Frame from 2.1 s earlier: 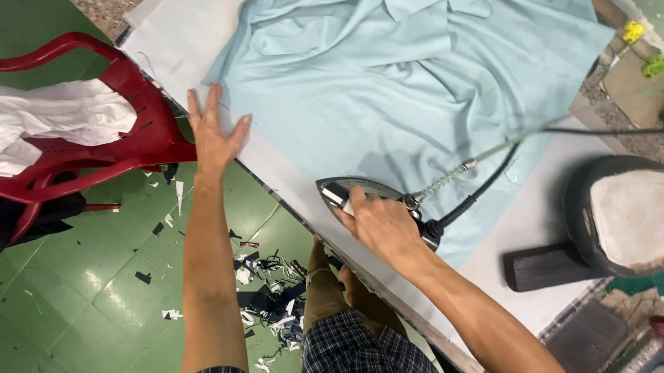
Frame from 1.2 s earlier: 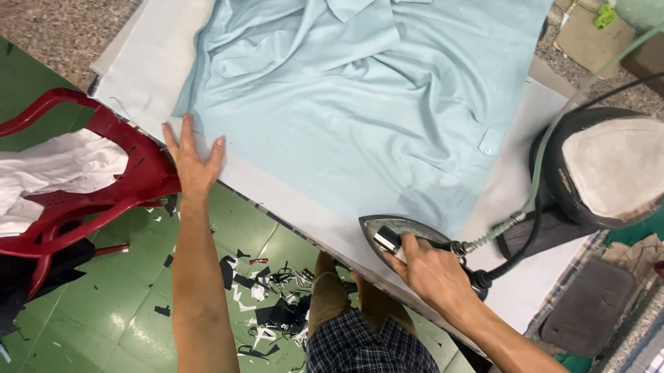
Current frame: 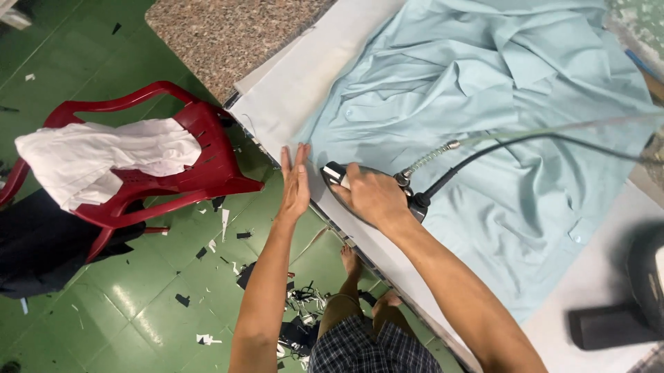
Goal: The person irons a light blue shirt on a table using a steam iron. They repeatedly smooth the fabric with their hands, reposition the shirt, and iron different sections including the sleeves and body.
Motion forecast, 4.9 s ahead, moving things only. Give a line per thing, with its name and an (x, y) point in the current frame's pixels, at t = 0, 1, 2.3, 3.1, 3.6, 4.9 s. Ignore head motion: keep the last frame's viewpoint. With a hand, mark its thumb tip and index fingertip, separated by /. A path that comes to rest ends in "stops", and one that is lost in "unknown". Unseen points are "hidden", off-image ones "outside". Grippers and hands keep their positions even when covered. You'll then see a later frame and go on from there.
black steam iron: (373, 194) outside outside outside outside outside
dark wooden pressing block: (617, 326) (617, 326) (514, 325) (452, 273) (554, 355) (608, 372)
oval pressing cushion with white top: (652, 271) (652, 271) (652, 271) (652, 271) (652, 271) outside
left hand: (299, 166)/(302, 143) (489, 252)/(496, 233) (491, 336)/(532, 332) (440, 286)/(465, 269) (540, 372)/(565, 353) (478, 366)/(488, 344)
right hand: (336, 190)/(354, 184) outside outside outside outside outside

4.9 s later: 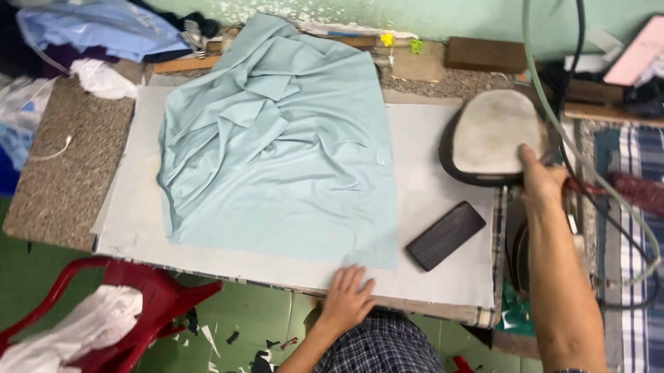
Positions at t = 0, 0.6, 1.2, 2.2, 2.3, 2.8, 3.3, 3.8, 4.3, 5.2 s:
black steam iron: (545, 249) (545, 249) (545, 249) (545, 249) (545, 249) (551, 266) (387, 266) (383, 222) (374, 263) (385, 234)
dark wooden pressing block: (445, 236) (445, 236) (453, 231) (458, 213) stops
oval pressing cushion with white top: (495, 137) (437, 322) (372, 253) stops
left hand: (378, 301)/(373, 279) (381, 264)/(377, 242) (377, 311)/(373, 275) (408, 271)/(395, 234) (409, 272)/(397, 236) (401, 325)/(401, 286) (353, 246)/(356, 218) (352, 246)/(348, 211) (363, 225)/(379, 189) (340, 236)/(368, 174)
right hand: (523, 146)/(546, 153) (479, 333)/(494, 323) (430, 238)/(438, 215) (538, 296)/(591, 283) (556, 299)/(593, 283) (560, 250)/(566, 249) (370, 256)/(394, 250) (370, 189)/(387, 198) (367, 236)/(381, 248) (381, 201)/(404, 205)

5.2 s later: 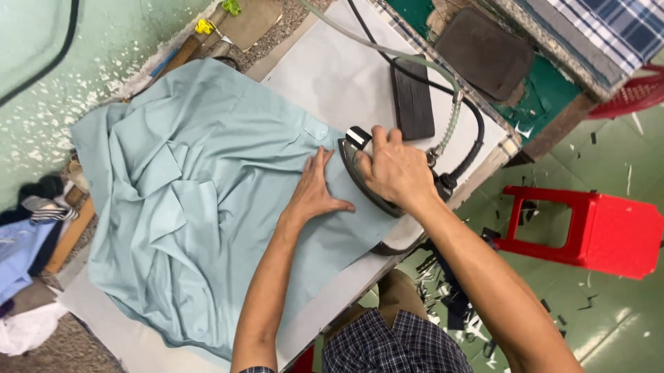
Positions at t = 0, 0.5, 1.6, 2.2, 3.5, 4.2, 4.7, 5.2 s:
black steam iron: (384, 174) (398, 208) (411, 200) (432, 217) (441, 119) (403, 196) (409, 249) (394, 237)
dark wooden pressing block: (412, 97) (412, 97) (412, 97) (412, 97) (405, 200) (265, 254) (263, 234) (266, 233)
left hand: (357, 216)/(320, 147) (357, 214)/(327, 149) (358, 214)/(338, 154) (358, 214)/(338, 155) (427, 212)/(408, 191) (263, 275)/(276, 233) (228, 322)/(262, 284) unknown
right hand: (358, 156)/(377, 139) (379, 194)/(401, 186) (392, 182)/(413, 182) (426, 212)/(444, 204) (417, 114)/(432, 100) (379, 188)/(400, 182) (401, 241)/(423, 239) (387, 229)/(412, 227)

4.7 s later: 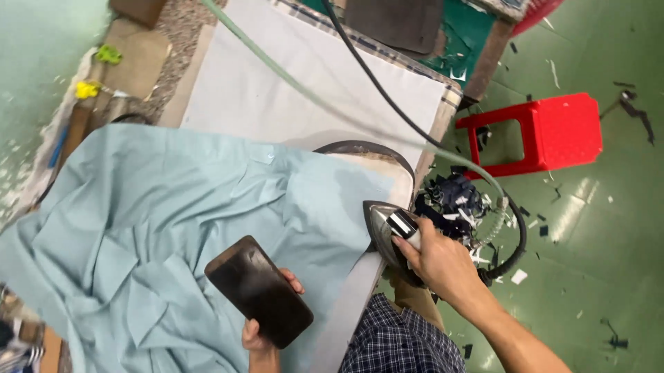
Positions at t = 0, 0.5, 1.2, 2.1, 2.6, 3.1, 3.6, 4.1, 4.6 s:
black steam iron: (407, 243) (385, 233) (394, 238) (447, 97) (365, 98) (374, 118) stops
light blue shirt: (182, 249) (182, 249) (182, 249) (182, 249) (182, 249) (182, 249) (182, 249) (211, 258) (198, 269)
dark wooden pressing block: (259, 292) (263, 292) (268, 291) (317, 73) (304, 69) stops
right hand: (398, 243)/(416, 229) (380, 237)/(401, 222) (384, 239)/(405, 235) (430, 108)/(439, 86) (355, 100)/(354, 68) (397, 175)/(393, 158) (388, 196)/(391, 176) (371, 206)/(367, 184) (307, 227)/(290, 208)

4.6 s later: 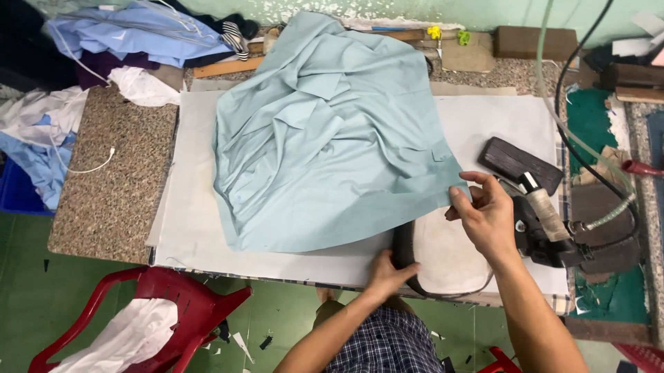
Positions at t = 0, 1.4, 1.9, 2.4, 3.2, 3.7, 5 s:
black steam iron: (539, 223) (539, 223) (533, 217) (536, 225) (436, 217) (432, 270) (542, 237)
light blue shirt: (332, 140) (334, 154) (330, 152) (330, 152) (330, 152) (330, 152) (337, 151)
oval pressing cushion with white top: (444, 243) (417, 242) stops
left hand: (423, 266)/(402, 258) (297, 260)/(301, 266) (448, 239)/(431, 204) (434, 272)/(418, 235) (413, 266)/(379, 236) (331, 295)/(300, 269) (387, 289)/(387, 282)
right hand: (454, 191)/(461, 176) (467, 257)/(478, 245) (541, 244)/(561, 215) (523, 221)/(537, 204) (419, 204)/(439, 202) (404, 293)/(416, 273) (453, 251)/(468, 244)

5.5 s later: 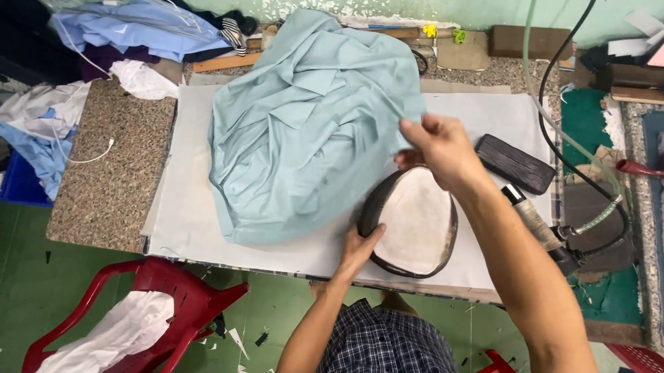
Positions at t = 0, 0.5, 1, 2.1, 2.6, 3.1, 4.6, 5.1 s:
black steam iron: (534, 228) (534, 228) (534, 228) (534, 228) (524, 223) (498, 228) (348, 182) (401, 187)
light blue shirt: (314, 130) (329, 139) (330, 151) (323, 149) stops
oval pressing cushion with white top: (411, 221) (366, 235) (366, 235) hidden hidden hidden hidden hidden
left hand: (391, 221)/(374, 221) (239, 234)/(270, 229) (265, 246)/(261, 255) (389, 223)/(371, 190) (429, 251)/(410, 216) (383, 269)/(372, 242) (367, 243)/(335, 213) (373, 239)/(342, 212)
right hand: (403, 123)/(401, 133) (458, 236)/(454, 245) (454, 257)/(461, 265) (431, 223)/(444, 205) (544, 257)/(539, 226) (483, 224)/(496, 206) (335, 171)/(355, 168) (378, 179)/(395, 175)

